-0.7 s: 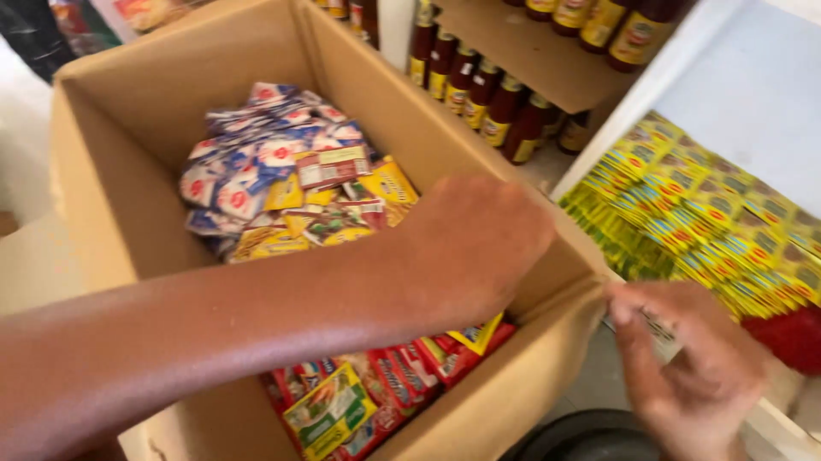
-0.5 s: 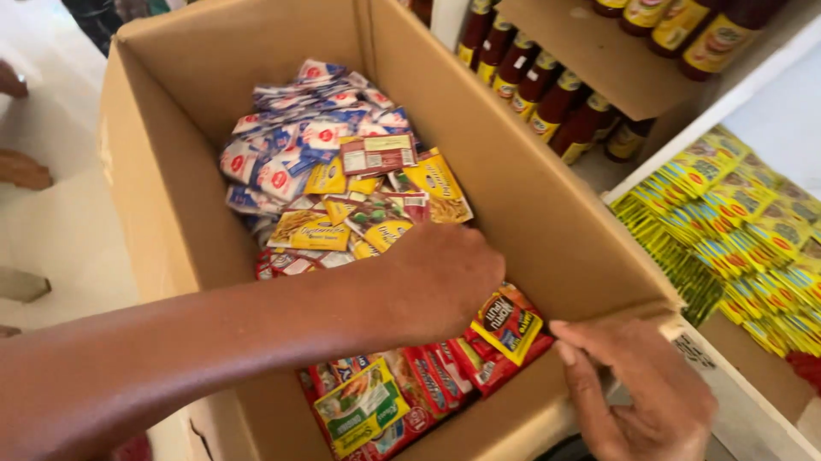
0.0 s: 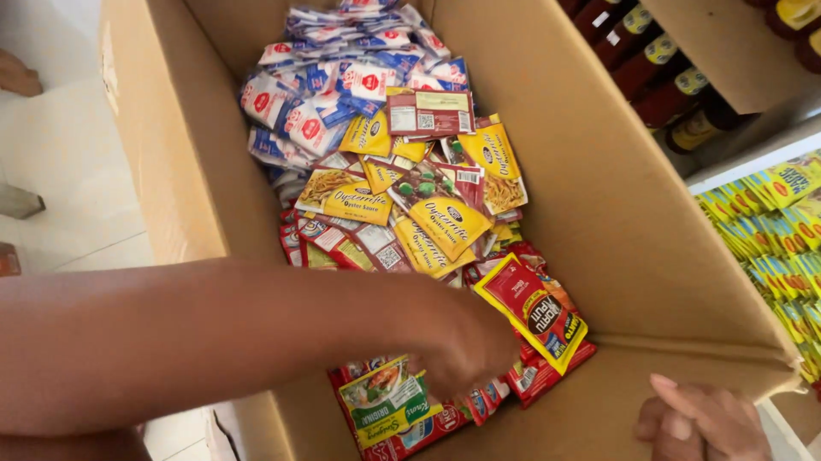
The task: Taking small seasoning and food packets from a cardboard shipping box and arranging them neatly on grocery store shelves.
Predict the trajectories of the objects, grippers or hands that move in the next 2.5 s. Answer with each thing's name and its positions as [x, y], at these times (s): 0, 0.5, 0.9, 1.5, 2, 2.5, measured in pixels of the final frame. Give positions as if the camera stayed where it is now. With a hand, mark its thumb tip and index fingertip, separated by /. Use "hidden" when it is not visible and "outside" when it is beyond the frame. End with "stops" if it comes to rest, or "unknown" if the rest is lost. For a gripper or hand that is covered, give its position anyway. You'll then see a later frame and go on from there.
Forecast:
yellow and green Knorr seasoning packet: [386, 402] [393, 407] [465, 333] outside outside outside
left hand: [434, 394]/[439, 376] [441, 404]/[457, 404] [494, 340]/[506, 318] outside outside outside
right hand: [669, 403]/[654, 375] [669, 398]/[657, 375] [720, 420]/[715, 394] outside outside outside

